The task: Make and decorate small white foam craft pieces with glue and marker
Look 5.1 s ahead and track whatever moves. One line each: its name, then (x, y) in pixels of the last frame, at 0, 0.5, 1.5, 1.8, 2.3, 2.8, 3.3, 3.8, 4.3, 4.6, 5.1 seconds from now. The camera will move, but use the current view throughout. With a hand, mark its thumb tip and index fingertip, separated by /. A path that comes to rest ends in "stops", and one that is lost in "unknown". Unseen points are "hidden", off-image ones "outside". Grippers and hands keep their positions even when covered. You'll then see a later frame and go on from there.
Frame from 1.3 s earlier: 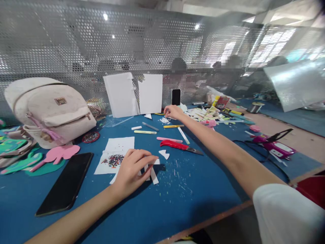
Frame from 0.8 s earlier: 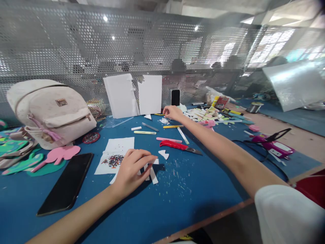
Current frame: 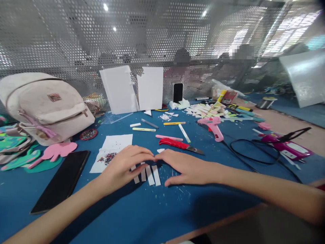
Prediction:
pink hot glue gun: (213, 124) (213, 124) (213, 124) (213, 124) (213, 124) (213, 124) (213, 124) (213, 124) (211, 122) (212, 116) (184, 148)
white foam triangle: (110, 179) (113, 177) (114, 181) (115, 182) (104, 189) (109, 175) (107, 170) (108, 170) (116, 171) (124, 162) (141, 160)
white foam strip: (156, 176) (157, 171) (158, 167) stops
left hand: (146, 163)/(155, 161) (122, 183)/(122, 159) (112, 182)/(114, 164) (112, 181)/(121, 173) (103, 188)/(101, 186) (111, 175)/(108, 176) (110, 171)/(106, 173) (110, 171)/(110, 174) (115, 171)/(116, 174) (126, 162)/(121, 171) (144, 160)/(134, 169)
right hand: (165, 187)/(153, 160) (159, 183)/(151, 159) (173, 180)/(162, 170) (187, 171)/(177, 165) (235, 159)/(231, 160) (226, 155)/(226, 159) (237, 141)/(237, 144) (228, 133)/(229, 127) (212, 129)/(215, 134) (216, 122)/(215, 132) (197, 161)/(192, 160)

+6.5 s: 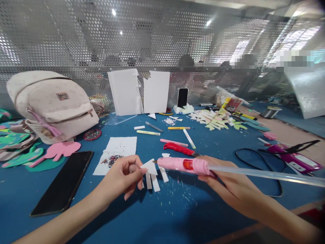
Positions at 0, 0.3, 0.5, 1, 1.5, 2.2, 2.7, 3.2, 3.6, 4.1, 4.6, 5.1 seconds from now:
pink hot glue gun: (189, 166) (188, 167) (187, 168) (186, 168) (185, 168) (182, 167) (195, 152) (190, 160) (187, 160) (186, 160) (187, 159) (195, 156)
white foam triangle: (150, 167) (150, 167) (149, 167) (150, 167) (149, 167) (150, 166) (145, 160) (145, 165) (145, 166) (145, 166) (146, 165) (148, 164)
left hand: (155, 171)/(141, 176) (154, 171)/(142, 176) (154, 173)/(141, 177) (154, 173)/(142, 177) (155, 173)/(142, 177) (154, 171)/(142, 176) (143, 159)/(137, 168) (129, 173)/(139, 170) (129, 174)/(140, 174) (130, 174)/(141, 173) (132, 171)/(139, 171) (149, 163)/(137, 172)
right hand: (201, 173)/(192, 169) (200, 173)/(192, 167) (199, 175)/(191, 168) (199, 175)/(191, 169) (198, 174)/(191, 170) (196, 174)/(189, 170) (203, 163)/(204, 173) (199, 169)/(205, 183) (196, 170)/(202, 183) (195, 170)/(199, 181) (196, 168)/(201, 180) (203, 167)/(207, 179)

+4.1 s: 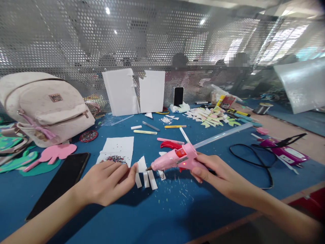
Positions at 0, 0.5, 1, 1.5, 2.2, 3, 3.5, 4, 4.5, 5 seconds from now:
pink hot glue gun: (181, 157) (182, 157) (189, 153) (181, 160) (179, 163) (184, 155) (181, 157) (183, 154) (180, 160) (178, 154)
left hand: (126, 173)/(137, 172) (128, 170)/(136, 170) (144, 162)/(134, 171) (146, 167)/(133, 174) (143, 164)/(131, 171) (122, 172)/(133, 171) (127, 173)/(135, 171) stops
right hand: (190, 167)/(194, 177) (191, 165)/(196, 176) (197, 163)/(201, 175) (194, 167)/(187, 165) (192, 172)/(185, 170) (193, 164)/(198, 177) (190, 167)/(198, 178) (192, 162)/(197, 175) (192, 169)/(187, 167) (190, 163)/(192, 172)

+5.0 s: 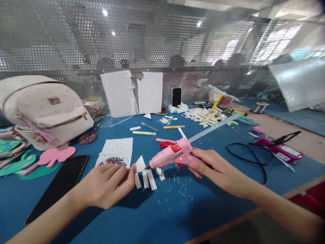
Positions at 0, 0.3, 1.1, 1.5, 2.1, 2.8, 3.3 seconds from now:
pink hot glue gun: (177, 154) (179, 150) (177, 154) (175, 158) (174, 157) (189, 140) (187, 140)
left hand: (128, 175)/(134, 171) (128, 175)/(134, 171) (128, 173)/(135, 170) (130, 175)/(136, 170) (130, 175)/(137, 171) (138, 163)/(131, 173) (143, 164)/(132, 172)
right hand: (188, 162)/(191, 171) (188, 157)/(191, 167) (187, 162)/(193, 171) (188, 166)/(184, 166) (187, 165)/(182, 163) (198, 150)/(201, 162) (197, 149)/(200, 160)

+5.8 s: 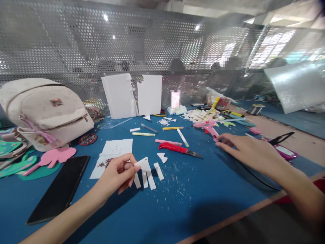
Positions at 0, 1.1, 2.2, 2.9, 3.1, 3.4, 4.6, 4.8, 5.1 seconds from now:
white foam triangle: (144, 165) (123, 188) (129, 183) (132, 174) stops
left hand: (145, 168)/(136, 171) (109, 204)/(111, 207) (135, 189)/(137, 174) (141, 186)/(139, 166) (138, 185)/(140, 166) (136, 189)/(138, 167) (137, 189)/(136, 165) (139, 191)/(138, 166) (143, 192)/(141, 164)

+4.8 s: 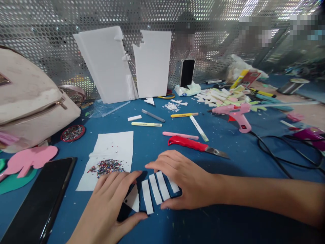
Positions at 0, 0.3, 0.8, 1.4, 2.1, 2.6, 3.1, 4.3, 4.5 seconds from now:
white foam strip: (147, 197) (147, 197) (145, 193) (144, 190) (144, 190) (145, 192) stops
left hand: (145, 209)/(141, 174) (150, 210)/(145, 173) (152, 221)/(152, 188) (155, 243)/(157, 195) (156, 240)/(157, 196) (141, 232)/(153, 211) (142, 236)/(154, 211) unknown
right hand: (159, 212)/(146, 168) (159, 211)/(146, 167) (163, 206)/(149, 173) (166, 183)/(151, 172) (169, 183)/(152, 180) (166, 197)/(147, 193) (167, 202)/(143, 185) (165, 184)/(150, 173) (167, 202)/(145, 191)

